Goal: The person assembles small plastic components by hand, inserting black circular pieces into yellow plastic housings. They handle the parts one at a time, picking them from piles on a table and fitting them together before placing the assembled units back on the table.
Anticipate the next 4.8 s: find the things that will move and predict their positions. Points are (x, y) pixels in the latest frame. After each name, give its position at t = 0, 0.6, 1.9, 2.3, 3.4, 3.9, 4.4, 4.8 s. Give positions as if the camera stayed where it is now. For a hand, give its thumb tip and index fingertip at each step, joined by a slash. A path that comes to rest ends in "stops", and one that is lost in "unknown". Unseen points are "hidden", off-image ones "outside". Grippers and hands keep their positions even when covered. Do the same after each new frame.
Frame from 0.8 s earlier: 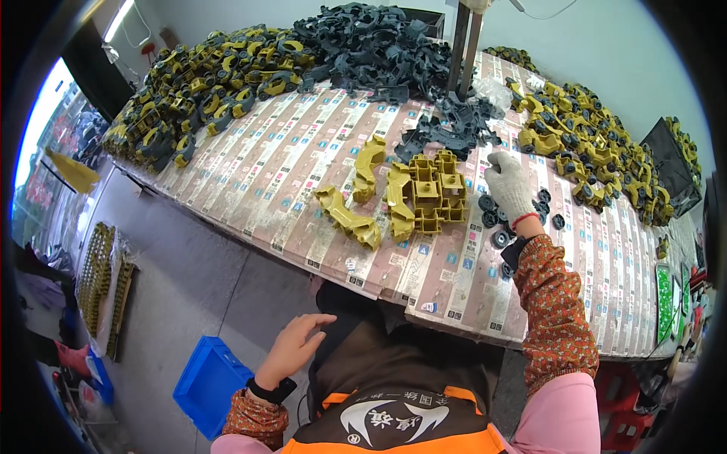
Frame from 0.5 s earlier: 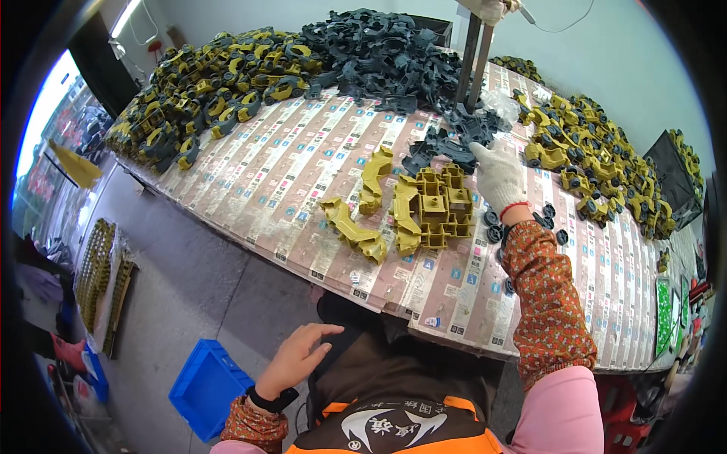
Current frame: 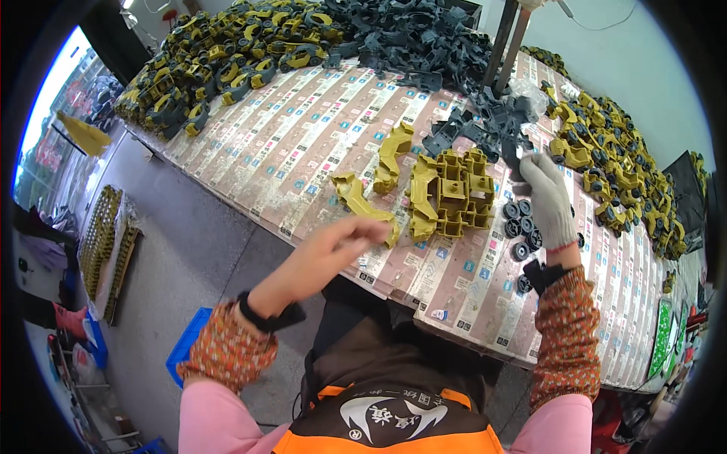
grey plastic toy car chassis: (511, 151) (492, 267) (409, 312) (362, 351) (356, 353) (364, 349) stops
yellow plastic toy car housing: (479, 191) (479, 191) (368, 312) (341, 352) (344, 336) (347, 340) (348, 338) (348, 331)
left hand: (371, 242)/(389, 228) (494, 172)/(469, 152) (320, 279)/(378, 270) (324, 345)/(332, 305) (320, 331)/(326, 299) (328, 327)/(330, 301) (328, 328)/(334, 300) (342, 351)/(334, 301)
right hand: (530, 164)/(523, 169) (511, 286)/(513, 275) (406, 341)/(426, 296) (366, 381)/(376, 337) (363, 382)/(373, 340) (369, 372)/(381, 336) (367, 370)/(377, 334) (363, 376)/(378, 337)

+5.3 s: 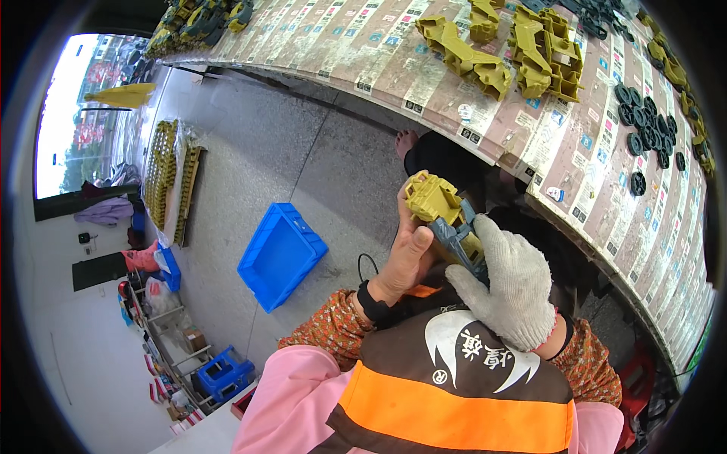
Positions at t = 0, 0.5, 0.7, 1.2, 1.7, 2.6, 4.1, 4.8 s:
left hand: (425, 231)/(421, 174) (423, 239)/(427, 182) (424, 246)/(432, 186) (421, 247)/(438, 187) (441, 247)/(439, 186) (411, 192)/(441, 189) (456, 257)/(434, 180) (422, 195)/(448, 188)
right hand: (457, 277)/(481, 219) (462, 282)/(484, 231) (463, 283)/(486, 235) (459, 278)/(482, 226) (459, 271)/(485, 231) (483, 270)/(481, 215) (480, 251)/(488, 229) (501, 226)/(496, 225)

